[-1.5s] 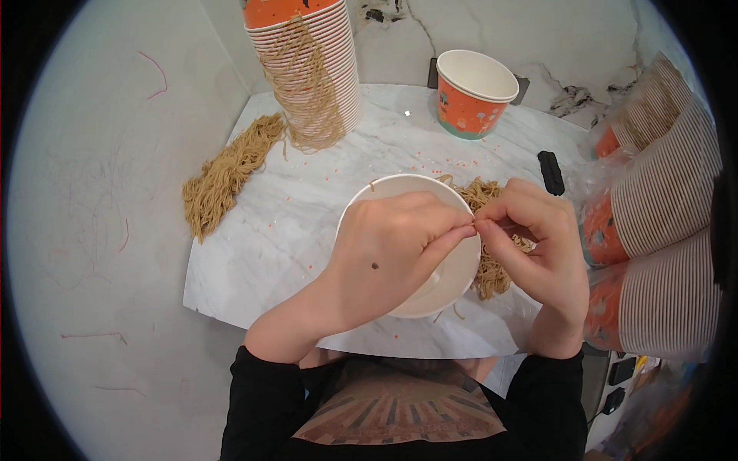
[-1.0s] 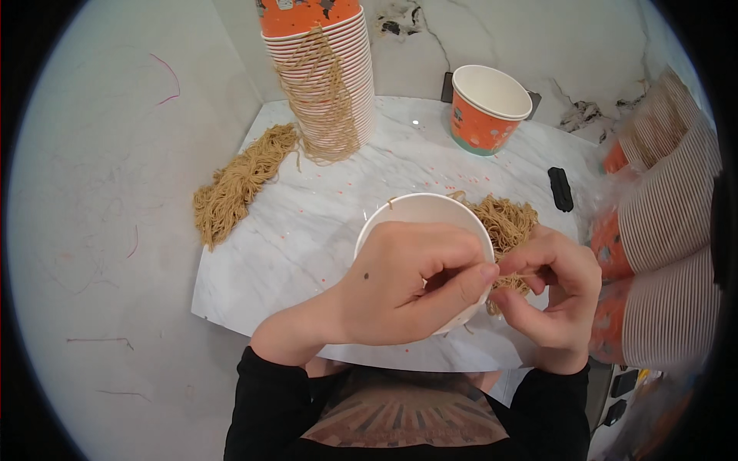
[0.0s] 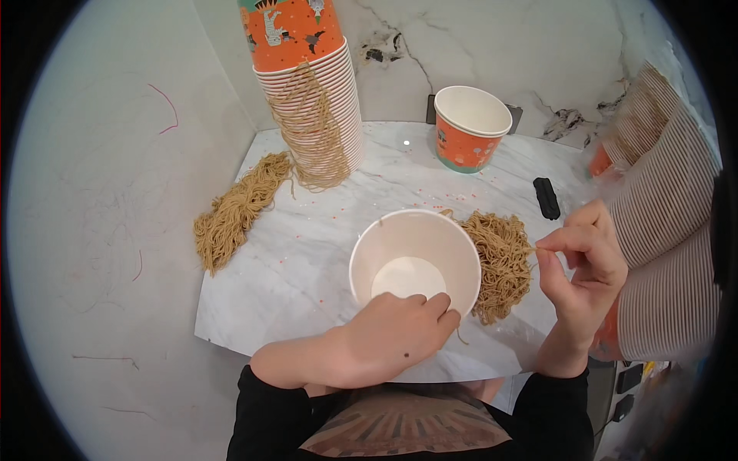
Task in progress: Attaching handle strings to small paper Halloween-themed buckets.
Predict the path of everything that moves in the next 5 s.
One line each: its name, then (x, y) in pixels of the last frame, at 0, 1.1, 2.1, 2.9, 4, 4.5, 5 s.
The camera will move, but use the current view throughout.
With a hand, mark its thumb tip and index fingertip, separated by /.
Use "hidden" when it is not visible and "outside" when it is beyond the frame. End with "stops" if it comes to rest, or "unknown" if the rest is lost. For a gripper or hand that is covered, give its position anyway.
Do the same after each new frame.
orange Halloween paper bucket: (415, 267) (440, 257) (397, 255) (433, 324) (446, 330) (441, 320) (436, 315)
tan twine string: (533, 249) (469, 262) (453, 246) (447, 256) (429, 256) (439, 250) (441, 240)
left hand: (419, 349)/(433, 323) (444, 296)/(459, 250) (431, 253)/(433, 246) (438, 249)/(438, 243) (411, 252)/(413, 233) (416, 253)/(420, 239) (428, 250)/(423, 238)
right hand: (537, 260)/(547, 243) (478, 273)/(485, 261) (466, 254)/(469, 242) (455, 273)/(453, 255) (455, 274)/(454, 266) (464, 250)/(464, 244) (460, 241)/(460, 235)

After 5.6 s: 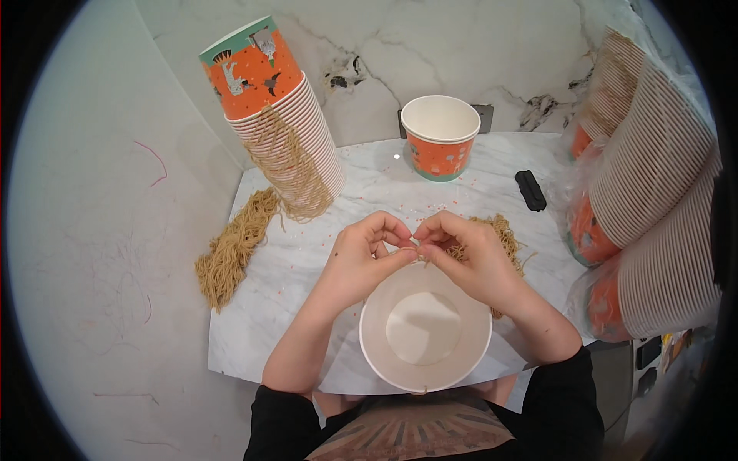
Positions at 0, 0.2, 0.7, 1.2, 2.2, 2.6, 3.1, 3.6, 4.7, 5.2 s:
left hand: (412, 253)/(403, 242) (412, 253)/(406, 240) (402, 253)/(407, 246) (412, 254)/(412, 250) (412, 241)/(415, 238) (420, 238)/(418, 234) (419, 236)/(416, 228) (418, 234)/(415, 226) (412, 240)/(413, 243) (401, 236)/(403, 240)
right hand: (427, 249)/(424, 241) (427, 251)/(425, 239) (427, 264)/(427, 250) (428, 264)/(431, 253) (427, 249)/(431, 243) (430, 237)/(433, 233) (429, 234)/(432, 229) (430, 237)/(432, 230) (422, 244)/(427, 238) (425, 253)/(430, 248)

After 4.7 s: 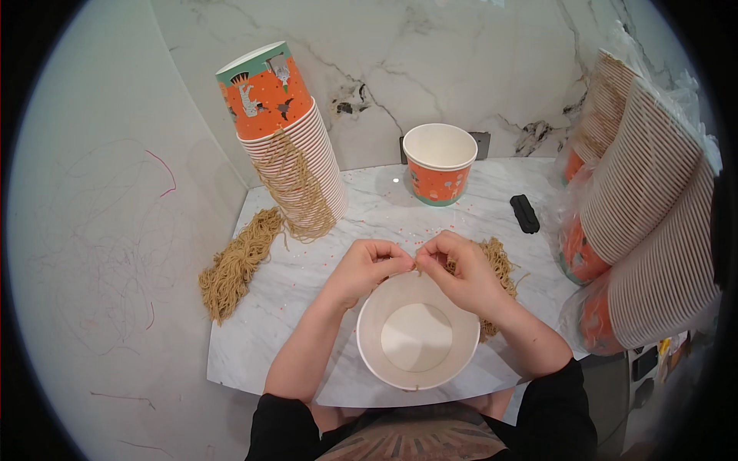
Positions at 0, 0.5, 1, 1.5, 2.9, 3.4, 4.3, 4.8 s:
orange Halloween paper bucket: (417, 331) (415, 332) (406, 344) (408, 341) (405, 337) (409, 336) (428, 301) (353, 187)
tan twine string: (416, 265) (412, 267) (412, 272) (414, 267) (401, 272) (400, 272) hidden hidden
left hand: (411, 261)/(412, 265) (401, 257)/(403, 261) (404, 264)/(403, 269) (404, 258)/(404, 260) (376, 265)/(370, 258) (370, 267)/(368, 259) (385, 349)/(406, 312) (346, 222)/(340, 193)
right hand: (421, 265)/(425, 260) (423, 274)/(428, 269) (420, 286)/(423, 287) (419, 248)/(421, 262) (417, 272)/(413, 277) (414, 269)/(411, 277) (478, 202)/(462, 216) (472, 226)/(461, 174)

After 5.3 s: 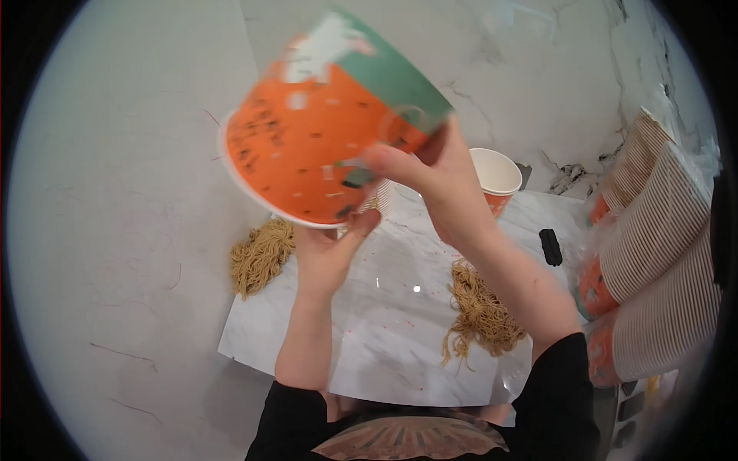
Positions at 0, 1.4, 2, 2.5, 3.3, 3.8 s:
orange Halloween paper bucket: (332, 121) (328, 50) (340, 77) stops
orange Halloween paper bucket: (496, 204) (496, 204) (496, 204) (496, 204) (468, 208) (450, 208)
orange Halloween paper bucket: (496, 172) hidden hidden hidden (485, 173) (476, 186)
left hand: (373, 217)/(347, 174) (243, 185)/(239, 189) (248, 184)/(244, 188) (254, 182)/(249, 186) (358, 204)/(335, 177) (420, 275)/(415, 173)
right hand: (369, 156)/(398, 96) (307, 56)/(354, 7) (329, 78)/(366, 46) (327, 85)/(371, 46) (494, 201)/(492, 193) (487, 240)/(484, 227)

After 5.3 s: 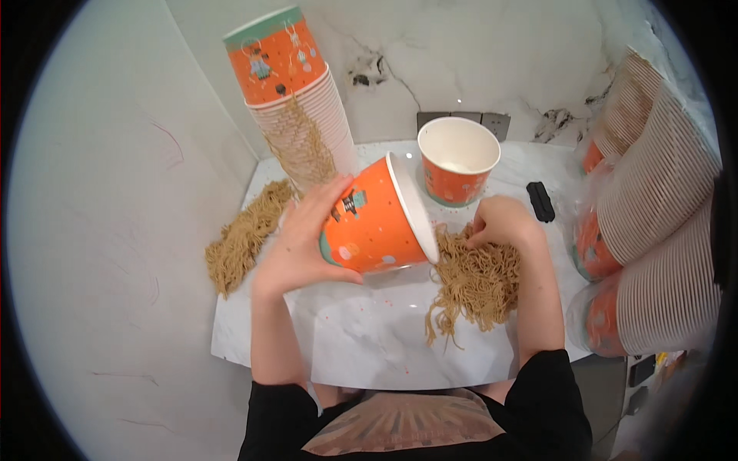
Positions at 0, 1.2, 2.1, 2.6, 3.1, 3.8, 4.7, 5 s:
orange Halloween paper bucket: (376, 219) (398, 250) stops
tan twine string: hidden hidden (417, 374) hidden hidden (394, 268) (413, 270) (395, 272)
left hand: (362, 282)/(347, 181) outside/(535, 390) (404, 382)/(423, 384) (475, 380)/(469, 373) (419, 386)/(424, 372) (344, 279)/(358, 287) (389, 270)/(384, 291) (376, 270)/(376, 294)
right hand: (471, 243)/(480, 231) (574, 425)/outside (605, 436)/(590, 450) (666, 374)/(649, 401) (485, 376)/(471, 320) (454, 264)/(450, 259) (416, 282)/(407, 261) (413, 277)/(403, 267)

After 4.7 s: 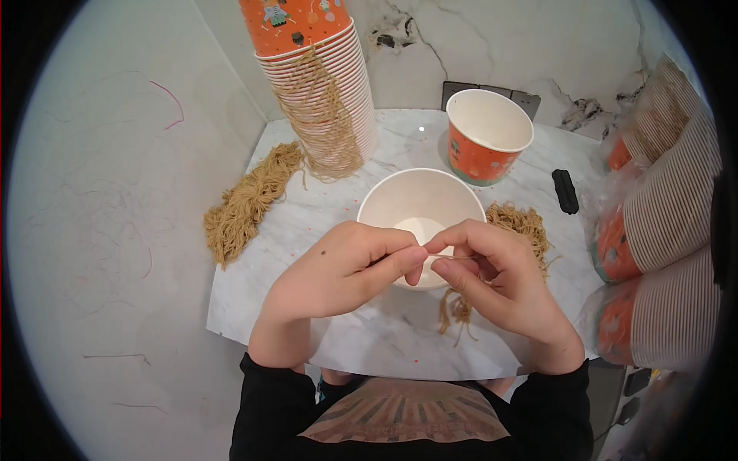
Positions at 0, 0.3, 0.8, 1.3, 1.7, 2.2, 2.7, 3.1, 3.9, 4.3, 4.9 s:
orange Halloween paper bucket: (421, 224) (421, 224) (421, 229) (399, 242) (411, 247) (409, 246) (408, 253) (401, 257) (454, 331) (442, 340) (431, 345)
tan twine string: (442, 256) (421, 257) (430, 250) (396, 269) (400, 271) (400, 273) (400, 277) (401, 284) (434, 271) (446, 273) (394, 269)
left hand: (415, 255)/(406, 277) (401, 253)/(398, 280) (371, 285)/(393, 275) (388, 283)/(362, 231) (403, 302)/(373, 247) (405, 308)/(376, 251) (384, 292)/(388, 261) (386, 290)/(392, 286) (410, 260)/(414, 253) (427, 244)/(437, 220) (366, 274)/(367, 261)
right hand: (444, 270)/(436, 246) (441, 265)/(430, 252) (446, 258)/(434, 243) (415, 277)/(410, 258) (424, 288)/(415, 261) (424, 291)/(415, 264) (425, 294)/(414, 270) (428, 295)/(414, 269) (449, 265)/(447, 250) (431, 282)/(427, 270) (427, 284)/(422, 277)

